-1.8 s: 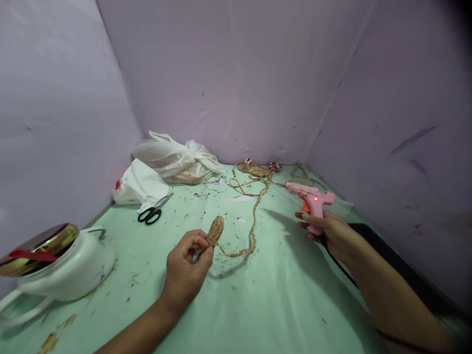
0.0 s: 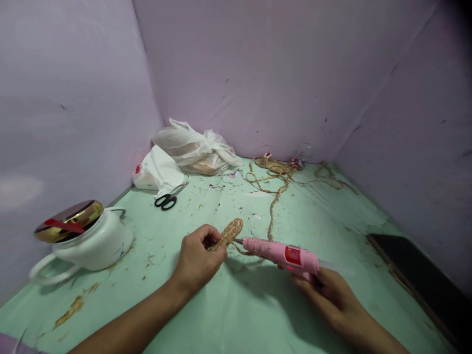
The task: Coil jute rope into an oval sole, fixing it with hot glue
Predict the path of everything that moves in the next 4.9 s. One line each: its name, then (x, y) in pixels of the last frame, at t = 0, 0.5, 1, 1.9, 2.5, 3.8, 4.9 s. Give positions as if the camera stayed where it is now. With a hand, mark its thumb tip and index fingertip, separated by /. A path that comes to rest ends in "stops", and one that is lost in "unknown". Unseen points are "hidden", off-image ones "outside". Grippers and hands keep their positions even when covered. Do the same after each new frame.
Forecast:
pink hot glue gun: (288, 256) (292, 251) (294, 248) (295, 241) (311, 215) (321, 210) (321, 210)
coiled jute rope sole: (229, 234) (228, 234) (229, 232) (228, 234) (232, 240) (237, 265) (236, 265)
left hand: (223, 246)/(219, 245) (223, 246)/(219, 244) (222, 244)/(219, 243) (223, 244)/(218, 245) (223, 250)/(219, 251) (219, 274)/(225, 270) (221, 275)/(237, 269)
right hand: (294, 275)/(283, 272) (295, 272)/(294, 283) (297, 270)/(293, 279) (301, 262)/(297, 269) (312, 234)/(306, 238) (266, 274)/(263, 279) (262, 260)/(259, 262)

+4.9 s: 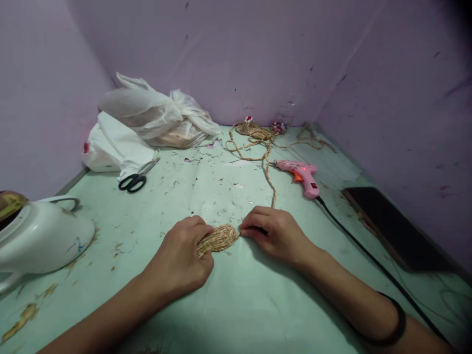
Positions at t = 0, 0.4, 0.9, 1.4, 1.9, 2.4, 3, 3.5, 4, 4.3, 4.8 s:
coiled jute rope sole: (217, 239) (217, 239) (217, 239) (218, 239) (218, 240) (215, 240) (217, 240) (216, 240) (207, 244) (211, 244) hidden
left hand: (201, 252)/(217, 242) (200, 250)/(217, 240) (201, 250)/(218, 239) (202, 250)/(220, 240) (202, 252)/(219, 247) (203, 252)/(220, 244) (209, 251)/(218, 246) (209, 246)/(213, 249) (207, 252)/(212, 249) (206, 250)/(211, 251) (208, 252)/(210, 258)
right hand: (243, 229)/(241, 231) (243, 224)/(239, 229) (240, 222)/(238, 228) (243, 227)/(239, 229) (239, 239)/(239, 238) (230, 251)/(220, 249) (229, 250)/(221, 252) (229, 248)/(220, 251) (219, 254)/(211, 246) (222, 253)/(211, 255) (220, 250)/(217, 261)

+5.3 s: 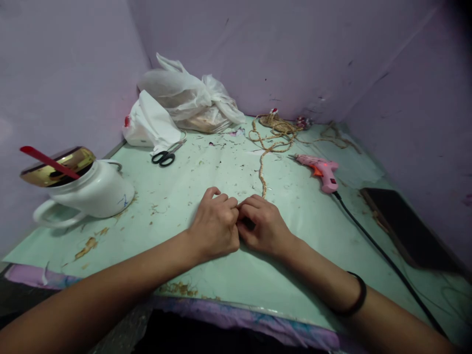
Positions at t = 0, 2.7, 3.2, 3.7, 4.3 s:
pink hot glue gun: (322, 167) (334, 154) (326, 183) (312, 190) (308, 192)
right hand: (242, 222)/(243, 230) (323, 178)/(319, 184) (318, 205)/(294, 207) (306, 209)/(286, 214) (300, 210)/(286, 217)

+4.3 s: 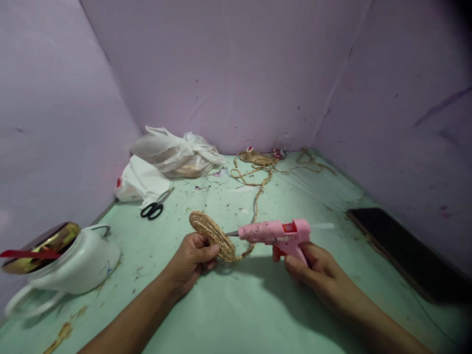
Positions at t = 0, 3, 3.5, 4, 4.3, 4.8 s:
pink hot glue gun: (282, 235) (313, 203) (311, 208) stops
coiled jute rope sole: (212, 236) (207, 242) (210, 242) (229, 248) stops
left hand: (225, 249)/(223, 250) (218, 253)/(203, 260) (219, 256)/(207, 263) (224, 255)/(217, 245) (227, 258)/(226, 251) (225, 259)/(224, 256)
right hand: (281, 255)/(274, 261) (313, 205)/(325, 218) (238, 264)/(236, 265) (248, 276)/(251, 279) (247, 277)/(247, 281) (244, 263)/(248, 268)

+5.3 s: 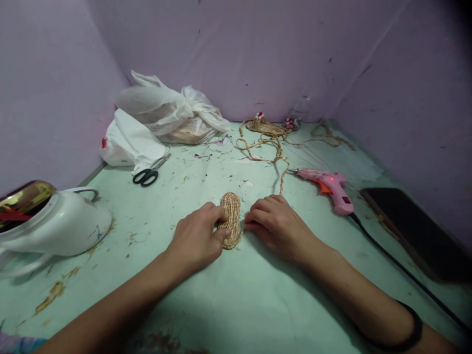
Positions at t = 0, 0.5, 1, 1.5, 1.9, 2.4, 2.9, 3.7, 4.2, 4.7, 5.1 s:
pink hot glue gun: (330, 182) (330, 182) (330, 182) (330, 182) (330, 182) (330, 182) (330, 182) (330, 182) (329, 181) (326, 171) (322, 159)
coiled jute rope sole: (230, 220) (230, 220) (231, 223) (233, 227) (236, 225) (233, 226) (236, 225) (230, 228) (234, 228) (237, 229) (212, 203)
left hand: (224, 230)/(222, 228) (225, 228)/(223, 227) (231, 239)/(227, 232) (228, 252)/(233, 230) (224, 244)/(232, 228) (221, 241)/(231, 230) (228, 236)/(226, 235) (222, 233)/(211, 233) (232, 228)/(226, 223) (232, 238)/(229, 228) (222, 207)/(212, 211)
right hand: (245, 223)/(247, 225) (242, 220)/(242, 221) (243, 224)/(244, 227) (241, 234)/(240, 236) (249, 237)/(250, 239) (247, 240)/(246, 238) (241, 236)/(244, 239) (252, 223)/(245, 223) (332, 184)/(340, 196) unknown

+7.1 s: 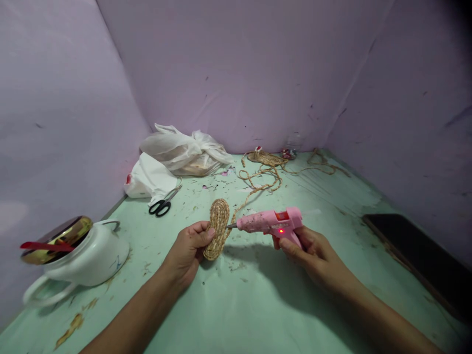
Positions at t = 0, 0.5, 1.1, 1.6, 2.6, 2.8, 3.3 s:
pink hot glue gun: (277, 223) (273, 228) (280, 220) (325, 205) (318, 213) stops
coiled jute rope sole: (217, 229) (217, 228) (218, 229) (225, 258) (234, 259) stops
left hand: (223, 231)/(217, 231) (222, 231)/(217, 230) (222, 231)/(217, 231) (231, 258)/(226, 263) (228, 278)/(235, 262) (228, 279)/(236, 265) (229, 280)/(234, 271)
right hand: (278, 240)/(277, 246) (276, 242)/(273, 244) (284, 234)/(278, 245) (329, 212)/(336, 217) (259, 264)/(265, 275) (262, 277)/(267, 289) (257, 263)/(262, 266)

